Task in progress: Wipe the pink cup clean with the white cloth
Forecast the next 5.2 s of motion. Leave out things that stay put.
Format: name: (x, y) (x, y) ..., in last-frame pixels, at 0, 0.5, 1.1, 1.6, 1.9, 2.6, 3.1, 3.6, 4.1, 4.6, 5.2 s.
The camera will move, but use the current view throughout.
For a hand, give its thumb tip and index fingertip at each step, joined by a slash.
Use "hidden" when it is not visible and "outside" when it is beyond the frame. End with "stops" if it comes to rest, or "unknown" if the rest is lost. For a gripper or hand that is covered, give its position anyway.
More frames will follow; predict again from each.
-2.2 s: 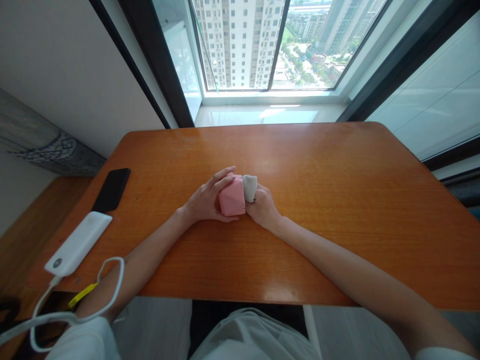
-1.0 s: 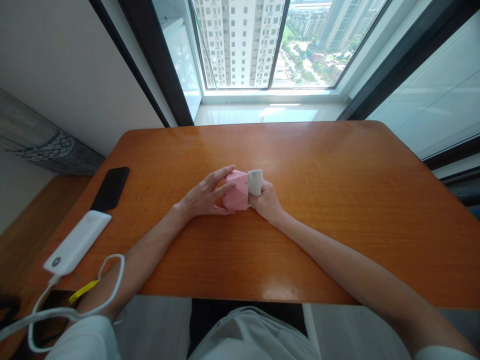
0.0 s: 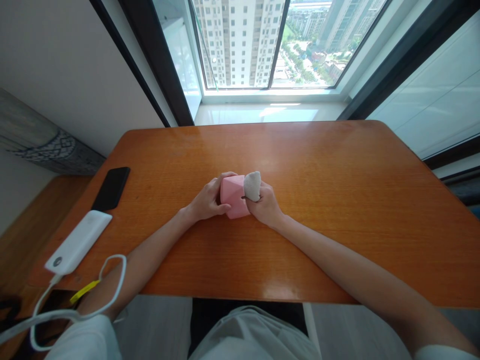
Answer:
left hand: (232, 212)/(236, 177) (235, 220)/(239, 187) (237, 218)/(234, 167) (240, 218)/(240, 177) (240, 217)/(238, 173) (240, 217)/(237, 171) (234, 195)/(241, 180) (230, 201)/(235, 166) (239, 213)/(242, 182) (236, 225)/(231, 168) (238, 213)/(233, 169)
right hand: (243, 195)/(247, 202) (244, 191)/(249, 194) (240, 194)/(239, 189) (238, 192)/(245, 191) (241, 194)/(247, 196) (241, 193)/(242, 190) (245, 198)/(249, 201) (245, 197)/(246, 194) (243, 193)/(246, 194) (242, 197)/(240, 194) (242, 195)/(246, 200)

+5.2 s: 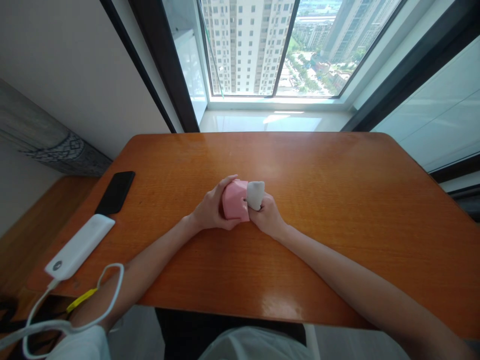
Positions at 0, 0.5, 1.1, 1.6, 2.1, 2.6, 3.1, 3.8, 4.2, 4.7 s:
pink faceted cup: (235, 201) (235, 205) (240, 201) (233, 208) (243, 200) (238, 206) (232, 212) (248, 202) (246, 205) (243, 205)
white cloth: (255, 195) (253, 201) (260, 193) (251, 205) (262, 190) (258, 196) (252, 214) (262, 187) (258, 190) (259, 191)
left hand: (240, 222)/(237, 178) (232, 203)/(240, 180) (242, 224)/(240, 182) (233, 210)/(244, 188) (240, 227)/(239, 186) (240, 233)/(239, 186) (227, 222)/(245, 194) (242, 224)/(247, 206) (243, 229)/(251, 206) (246, 233)/(245, 190)
right hand: (245, 205)/(249, 210) (243, 208)/(242, 213) (247, 205)/(248, 206) (241, 211)/(240, 214) (246, 203)/(247, 201) (244, 209)/(247, 208) (238, 223)/(240, 222) (244, 199)/(252, 199) (243, 208)/(247, 205) (246, 210)/(249, 208)

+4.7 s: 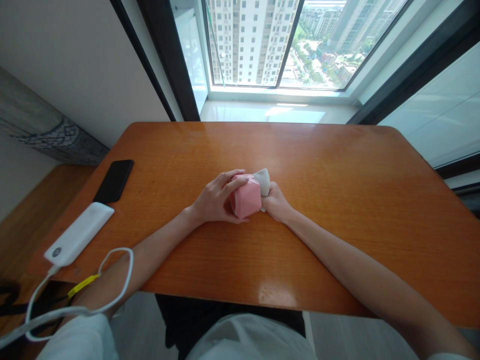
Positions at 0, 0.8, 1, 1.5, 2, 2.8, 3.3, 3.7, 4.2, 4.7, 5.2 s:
left hand: (247, 224)/(248, 180) (247, 219)/(242, 169) (239, 225)/(250, 196) (235, 211)/(245, 191) (240, 215)/(244, 179) (242, 206)/(236, 175) (238, 197)/(239, 172) (232, 220)/(246, 198) (240, 217)/(240, 179) (245, 206)/(241, 173) (242, 199)/(240, 173)

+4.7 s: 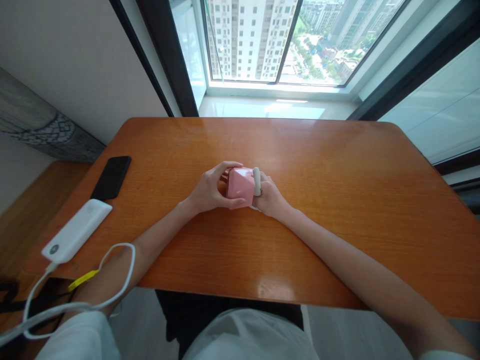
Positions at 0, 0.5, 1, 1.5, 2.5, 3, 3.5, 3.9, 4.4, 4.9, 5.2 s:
pink faceted cup: (241, 188) (238, 189) (236, 189) (238, 189) (235, 191) (233, 193) (234, 202) (231, 201) (232, 195) (233, 201) (226, 200)
white cloth: (257, 182) (256, 183) (254, 182) (254, 183) (254, 187) (251, 194) (255, 200) (251, 209) (250, 195) (249, 202) (246, 207)
left hand: (245, 202)/(240, 169) (242, 195)/(240, 169) (236, 212)/(247, 195) (245, 211)/(248, 178) (241, 179)/(241, 172) (238, 181)/(243, 167) (238, 177)/(251, 184) (230, 177)/(248, 180) (225, 172)/(243, 172) (231, 182)/(248, 175) (225, 178)/(246, 176)
right hand: (242, 195)/(245, 197) (246, 193)/(251, 200) (245, 193)/(246, 197) (244, 195)/(246, 198) (244, 197)/(238, 194) (245, 194)/(232, 184) (252, 192)/(249, 171) (243, 207)/(245, 186) (247, 193)/(237, 193) (244, 195)/(242, 201) (239, 207)/(237, 214)

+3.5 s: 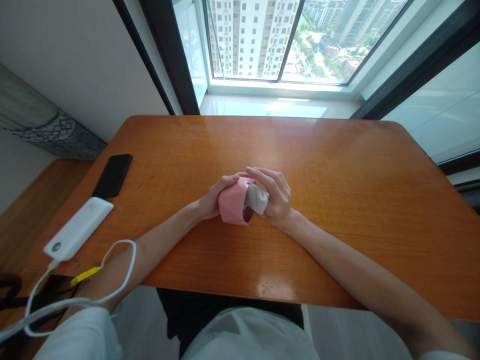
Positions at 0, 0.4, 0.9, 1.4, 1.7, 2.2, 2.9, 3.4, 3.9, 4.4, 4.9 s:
pink faceted cup: (235, 201) (232, 200) (233, 194) (234, 200) (228, 199) (236, 197) (237, 192) (235, 205) (238, 205) (242, 183) (243, 181)
white cloth: (257, 199) (253, 208) (252, 194) (250, 201) (247, 206) (253, 195) (328, 137) (239, 185) (243, 187) (254, 172) (242, 180)
left hand: (239, 176)/(252, 183) (232, 176)/(250, 179) (226, 170)/(244, 170) (232, 181)/(249, 174) (227, 176)/(248, 175) (231, 177)/(248, 172) (226, 170)/(246, 170) (236, 179)/(247, 176) (239, 188)/(243, 174) (253, 202)/(244, 162) (251, 193)/(247, 171)
right hand: (254, 191)/(251, 169) (245, 206)/(247, 185) (249, 192)/(238, 192) (246, 193)/(244, 200) (240, 206)/(239, 213) (251, 192)/(243, 194) (313, 137)/(318, 136) (243, 200)/(231, 170) (247, 192)/(233, 173) (256, 177)/(254, 151) (245, 187)/(235, 168)

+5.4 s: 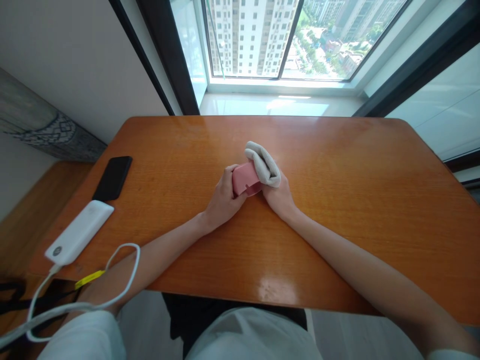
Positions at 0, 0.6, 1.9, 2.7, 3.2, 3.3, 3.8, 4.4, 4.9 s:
white cloth: (263, 165) (243, 186) (247, 180) (251, 184) (264, 170) (262, 171) (249, 182) (262, 168) (255, 180)
left hand: (248, 190)/(242, 170) (251, 192)/(247, 175) (250, 191)/(244, 175) (249, 194)/(246, 180) (249, 190)/(244, 166) (248, 190)/(243, 166) (245, 192)/(245, 181) (248, 190)/(244, 165) (252, 192)/(247, 169)
right hand: (254, 175)/(256, 153) (240, 203)/(228, 184) (244, 193)/(243, 164) (242, 201)/(227, 186) (254, 175)/(251, 157) (253, 178)/(253, 156) (242, 199)/(236, 175) (253, 175)/(254, 156) (252, 189)/(255, 163)

